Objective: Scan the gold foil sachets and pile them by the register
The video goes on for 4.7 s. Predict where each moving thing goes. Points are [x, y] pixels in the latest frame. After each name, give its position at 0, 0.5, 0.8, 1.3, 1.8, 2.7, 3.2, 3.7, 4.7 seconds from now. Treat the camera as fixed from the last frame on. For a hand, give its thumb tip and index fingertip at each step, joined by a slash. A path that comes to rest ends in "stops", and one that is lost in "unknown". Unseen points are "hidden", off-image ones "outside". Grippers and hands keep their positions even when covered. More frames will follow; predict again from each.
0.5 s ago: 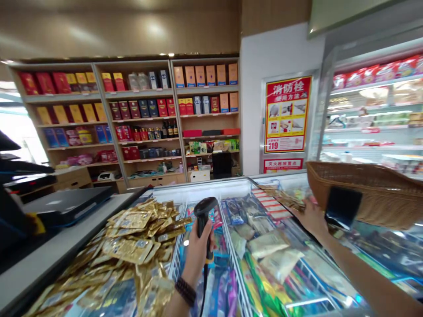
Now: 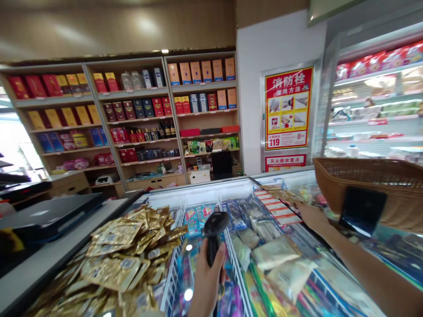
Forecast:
black handheld barcode scanner: [214, 232] [211, 232] [199, 229] [204, 231] [210, 232] [220, 236] [162, 235] [39, 287] [219, 230]
gold foil sachet: hidden hidden hidden [234, 221] [240, 213] [242, 214] [214, 217] [127, 226] hidden
left hand: [222, 242]/[217, 250] [222, 239]/[213, 245] [211, 231]/[205, 241] [214, 233]/[208, 242] [222, 238]/[214, 242] [231, 247]/[221, 244] [172, 236]/[168, 244] [52, 282]/[60, 291] [233, 235]/[221, 241]

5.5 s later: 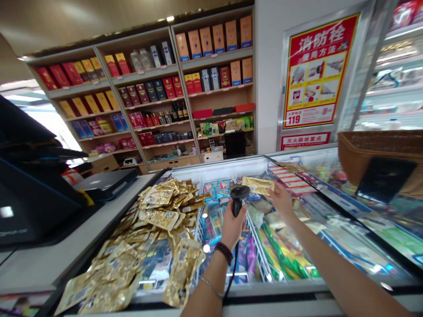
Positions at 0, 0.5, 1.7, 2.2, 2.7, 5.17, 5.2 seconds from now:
black handheld barcode scanner: [238, 197] [242, 198] [152, 203] [161, 198] [226, 188] [121, 221] [116, 222]
gold foil sachet: [258, 186] [258, 186] [187, 184] hidden hidden hidden hidden
gold foil sachet: hidden hidden hidden hidden [277, 194] [185, 182] [182, 183]
left hand: [251, 202]/[241, 206] [253, 205]/[243, 207] [160, 200]/[160, 211] [172, 196]/[169, 208] [237, 190]/[228, 198] [131, 218]/[132, 230] [128, 220]/[128, 232]
right hand: [264, 185]/[266, 180] [264, 185]/[266, 179] [190, 184]/[196, 181] [236, 178]/[236, 180] [277, 197]/[284, 193] [187, 181]/[191, 178] [183, 182]/[186, 177]

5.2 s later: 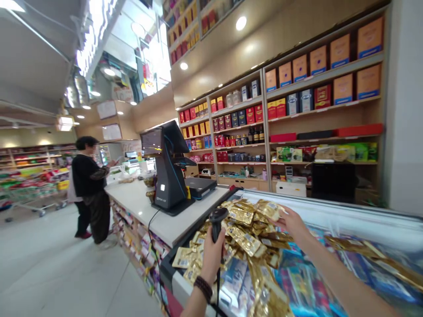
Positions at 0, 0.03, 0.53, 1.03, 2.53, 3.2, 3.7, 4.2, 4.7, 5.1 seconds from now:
black handheld barcode scanner: [217, 221] [215, 221] [246, 221] [352, 253] [332, 254] [224, 222] [284, 222] [320, 250] [345, 264] [348, 263]
gold foil sachet: hidden hidden hidden outside outside [250, 207] hidden hidden hidden hidden
gold foil sachet: hidden hidden hidden hidden hidden [352, 255] [348, 251] [359, 252] [373, 252] [369, 253]
left hand: [228, 223]/[221, 233] [225, 223]/[218, 233] [260, 229]/[249, 237] [385, 270]/[356, 273] [358, 265]/[336, 271] [234, 225]/[227, 235] [301, 230]/[287, 239] [346, 262]/[325, 265] [377, 287]/[348, 281] [382, 288]/[353, 284]
right hand: [271, 209]/[274, 206] [266, 208]/[269, 204] [328, 224]/[331, 223] outside outside [260, 204]/[265, 203] [355, 246]/[363, 248] unknown

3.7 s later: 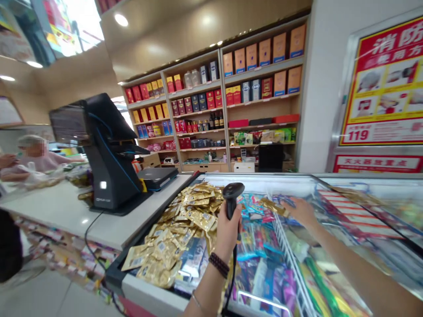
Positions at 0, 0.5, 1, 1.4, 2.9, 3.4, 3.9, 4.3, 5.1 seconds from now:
black handheld barcode scanner: [232, 196] [257, 211] [272, 217] [273, 216] [245, 205] [270, 212] [269, 212] [264, 207] [286, 217]
gold foil sachet: [274, 207] [280, 206] [287, 204] [284, 205] hidden hidden hidden hidden hidden
gold foil sachet: hidden hidden hidden hidden hidden [338, 188] [324, 194] [296, 211] [312, 209]
left hand: [243, 200]/[235, 209] [272, 215]/[260, 221] [287, 226]/[273, 228] [289, 226]/[275, 229] [260, 210]/[248, 218] [279, 216]/[269, 218] [281, 215]/[267, 217] [277, 212]/[266, 217] [300, 226]/[287, 225]

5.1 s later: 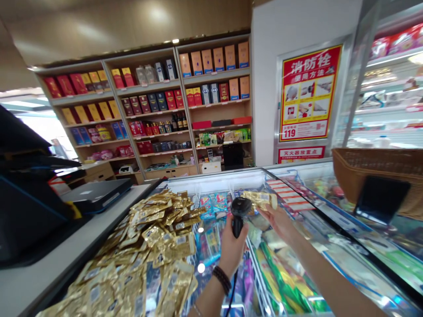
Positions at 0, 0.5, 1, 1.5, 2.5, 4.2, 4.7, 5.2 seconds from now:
black handheld barcode scanner: [239, 213] [242, 213] [243, 213] [205, 209] [177, 211] [248, 218] [208, 209] [142, 225]
gold foil sachet: hidden hidden hidden hidden [249, 207] [268, 202] [249, 202] [189, 212]
left hand: [249, 219]/[241, 220] [253, 221]/[244, 224] [255, 223]/[245, 225] [216, 211]/[209, 219] [189, 215]/[182, 225] [258, 228]/[249, 230] [218, 210]/[213, 219] [154, 224]/[150, 236]
right hand: [260, 204]/[268, 203] [258, 203]/[262, 200] [258, 206]/[263, 201] [257, 205]/[263, 203] [237, 208]/[235, 206] [268, 201]/[275, 200] [254, 201]/[254, 200] [195, 201]/[198, 201]

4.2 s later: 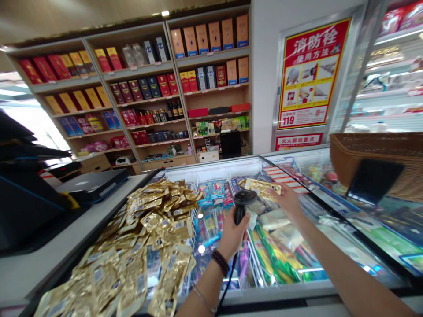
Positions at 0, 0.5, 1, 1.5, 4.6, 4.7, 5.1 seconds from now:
black handheld barcode scanner: [243, 203] [204, 195] [138, 212] [182, 191] [165, 213] [177, 210] [228, 199]
gold foil sachet: [263, 188] [245, 189] [186, 199] hidden hidden hidden hidden
gold foil sachet: [252, 188] [252, 188] [252, 188] [253, 188] [195, 194] [195, 194] hidden
left hand: [253, 211]/[244, 213] [213, 196]/[209, 205] [149, 211]/[147, 223] [194, 193]/[188, 204] [176, 214]/[172, 223] [188, 213]/[184, 222] [243, 207]/[235, 209]
right hand: [264, 187]/[270, 186] [250, 187]/[250, 186] [191, 189]/[195, 188] [257, 189]/[262, 188] [201, 188]/[207, 188] [213, 194]/[218, 196] [256, 192]/[263, 198]

